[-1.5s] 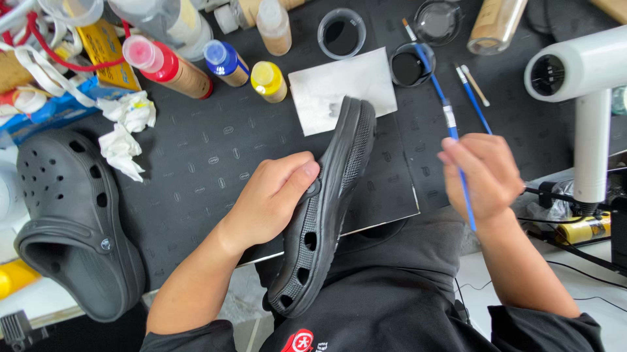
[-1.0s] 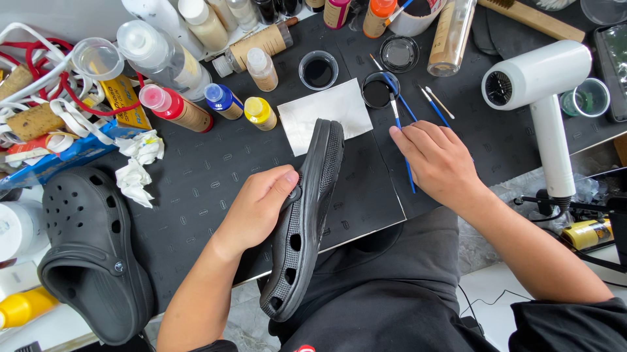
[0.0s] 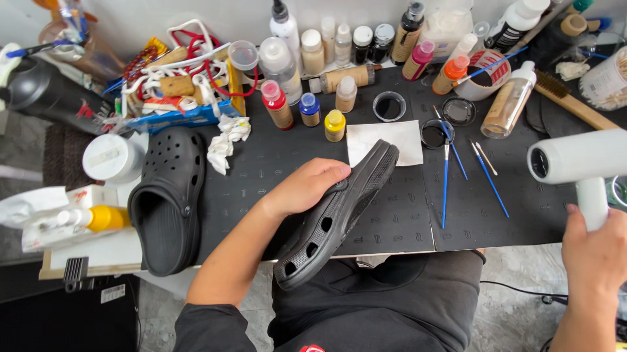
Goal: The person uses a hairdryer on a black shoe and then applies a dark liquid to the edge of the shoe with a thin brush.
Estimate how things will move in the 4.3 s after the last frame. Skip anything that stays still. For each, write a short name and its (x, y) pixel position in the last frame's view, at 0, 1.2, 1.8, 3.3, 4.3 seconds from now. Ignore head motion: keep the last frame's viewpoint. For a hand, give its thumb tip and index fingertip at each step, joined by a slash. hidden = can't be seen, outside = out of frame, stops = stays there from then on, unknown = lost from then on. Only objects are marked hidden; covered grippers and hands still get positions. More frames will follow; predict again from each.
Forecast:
black clog shoe: (338, 213) (311, 252) (310, 263) (308, 261) (300, 274)
white hairdryer with gold rim: (583, 161) (410, 210) (405, 217) (486, 187) (365, 289)
left hand: (347, 170)/(352, 184) (297, 216)/(297, 236) (306, 224)/(301, 240) (312, 229)/(302, 243) (323, 224)/(324, 233)
right hand: (573, 218)/(599, 222) (436, 216)/(453, 211) (427, 227)/(444, 219) (481, 201)/(505, 172) (403, 258)/(414, 238)

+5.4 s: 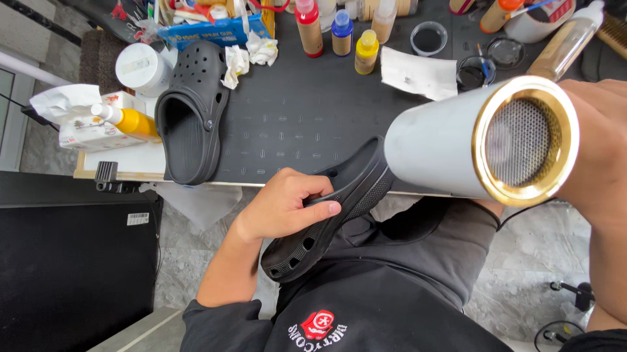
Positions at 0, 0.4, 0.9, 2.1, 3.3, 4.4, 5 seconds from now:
black clog shoe: (329, 217) (327, 220) (320, 217) (315, 184) (315, 195) (318, 195) (335, 197)
white hairdryer with gold rim: (480, 143) (460, 151) (436, 198) (492, 200) (468, 261) (472, 270) (462, 266)
left hand: (337, 207)/(323, 207) (341, 204)/(326, 203) (341, 189)/(329, 192) (312, 219)/(314, 188) (305, 236)/(311, 201) (296, 217)/(306, 184) (332, 199)/(327, 196)
right hand: (504, 141)/(519, 102) (493, 153)/(511, 127) (473, 166)/(488, 154) (515, 198)/(531, 185) (470, 222)/(484, 202) (464, 240)/(479, 214) (467, 232)/(479, 225)

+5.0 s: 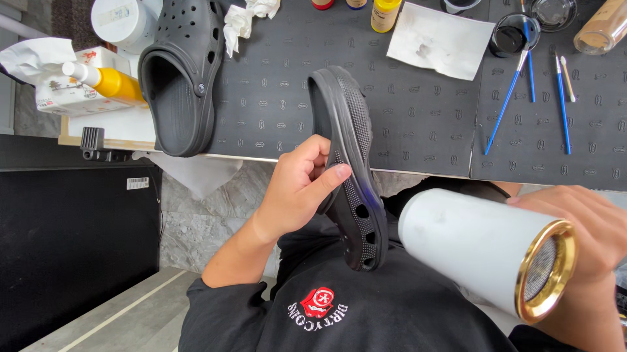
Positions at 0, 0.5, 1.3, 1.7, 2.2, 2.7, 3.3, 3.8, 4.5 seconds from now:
black clog shoe: (349, 168) (340, 162) (334, 162) (334, 161) (332, 171) (339, 180) (339, 202) (338, 201) (337, 172)
white hairdryer with gold rim: (485, 249) (512, 171) (473, 281) (453, 273) (464, 242) (530, 169) (505, 178) (503, 172) (439, 230)
left hand: (345, 170)/(340, 166) (345, 149)/(333, 148) (342, 131)/(328, 144) (345, 127)/(336, 99) (341, 139)/(343, 114) (346, 164)/(362, 139) (353, 186)/(383, 162) (355, 185)/(385, 161) (345, 135)/(361, 107)
right hand: (497, 213)/(512, 206) (496, 194)/(514, 176) (479, 256)/(477, 218) (465, 234)/(466, 210) (472, 215)/(481, 191) (524, 185)/(546, 167) (515, 182)/(553, 162) (513, 186)/(549, 165) (495, 201)/(504, 193)

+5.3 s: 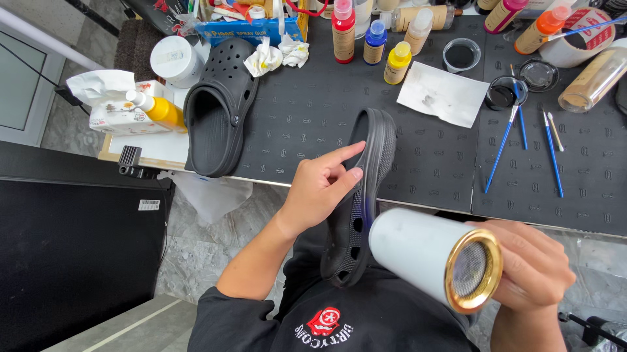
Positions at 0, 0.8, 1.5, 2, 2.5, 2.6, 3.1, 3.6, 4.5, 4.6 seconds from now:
black clog shoe: (359, 198) (357, 213) (355, 218) (352, 222) (351, 222) (350, 223) (351, 220) (348, 222) (352, 227) (353, 227)
white hairdryer with gold rim: (436, 256) (472, 199) (496, 184) (498, 186) (479, 199) (499, 179) (495, 187) (472, 203) (494, 168) (492, 162)
left hand: (358, 174)/(362, 143) (362, 196)/(373, 168) (359, 204)/(375, 175) (359, 210)/(376, 181) (359, 210)/(378, 181) (358, 211)/(376, 182) (359, 208)/(378, 179) (359, 212)/(378, 183) (354, 216)/(374, 191) (355, 218)/(375, 194)
right hand: (480, 232)/(494, 231) (496, 198)/(522, 189) (510, 202)/(533, 201) (517, 203)/(537, 201) (513, 203)/(531, 196) (514, 202)/(536, 200) (514, 203)/(535, 202) (506, 199)/(524, 192) (507, 191)/(531, 176) (503, 190)/(530, 171)

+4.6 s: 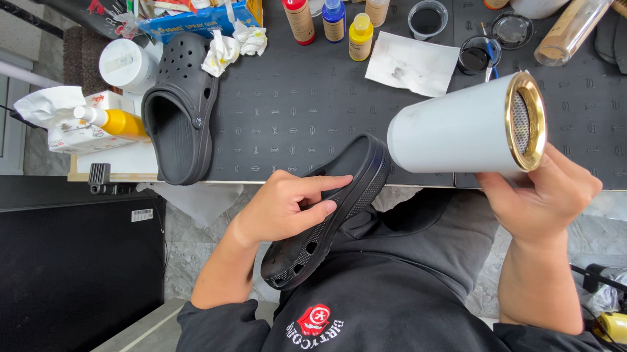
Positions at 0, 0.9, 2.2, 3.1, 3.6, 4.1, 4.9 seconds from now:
black clog shoe: (328, 215) (313, 216) (320, 181) (327, 186) (335, 187) (334, 189) (315, 164)
white hairdryer with gold rim: (466, 129) (443, 168) (475, 205) (491, 202) (471, 203) (449, 211) (417, 281)
left hand: (329, 205)/(346, 178) (322, 188)/(340, 164) (282, 154)/(296, 125) (281, 166)/(300, 132) (298, 172)/(310, 140) (324, 172)/(328, 133) (308, 146)/(296, 110)
right hand: (480, 157)/(505, 134) (470, 169)/(486, 156) (485, 201)/(500, 185) (477, 195)/(529, 177) (478, 202)/(500, 184) (476, 190)/(491, 180) (446, 249)/(448, 229)

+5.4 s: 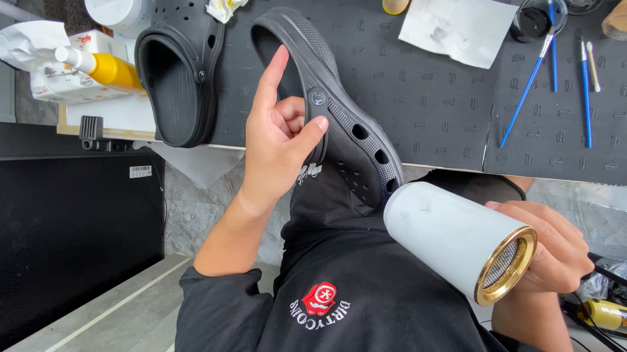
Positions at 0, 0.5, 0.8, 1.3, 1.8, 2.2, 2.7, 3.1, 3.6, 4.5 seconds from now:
black clog shoe: (331, 112) (333, 116) (338, 111) (339, 115) (335, 121) (336, 121) (338, 126) (339, 130) (335, 132) (338, 144)
white hairdryer with gold rim: (460, 240) (467, 213) (466, 206) (472, 195) (483, 180) (484, 162) (473, 185) (488, 178) (482, 180) (475, 216)
left hand: (322, 121)/(282, 50) (318, 124)/(312, 97) (337, 153)/(316, 125) (326, 158)/(313, 130) (330, 121)/(350, 97) (328, 117)/(329, 116) (344, 123)/(334, 130) (350, 125)/(340, 129) (318, 173)/(338, 128) (333, 143)/(330, 140)
right hand: (485, 220)/(497, 208) (503, 207)/(511, 208) (504, 199)/(514, 203) (496, 202)/(510, 194) (481, 183)/(501, 174) (482, 176)/(507, 169) (484, 189)/(505, 179) (485, 188)/(507, 173) (477, 187)/(498, 171) (503, 203)/(515, 197)

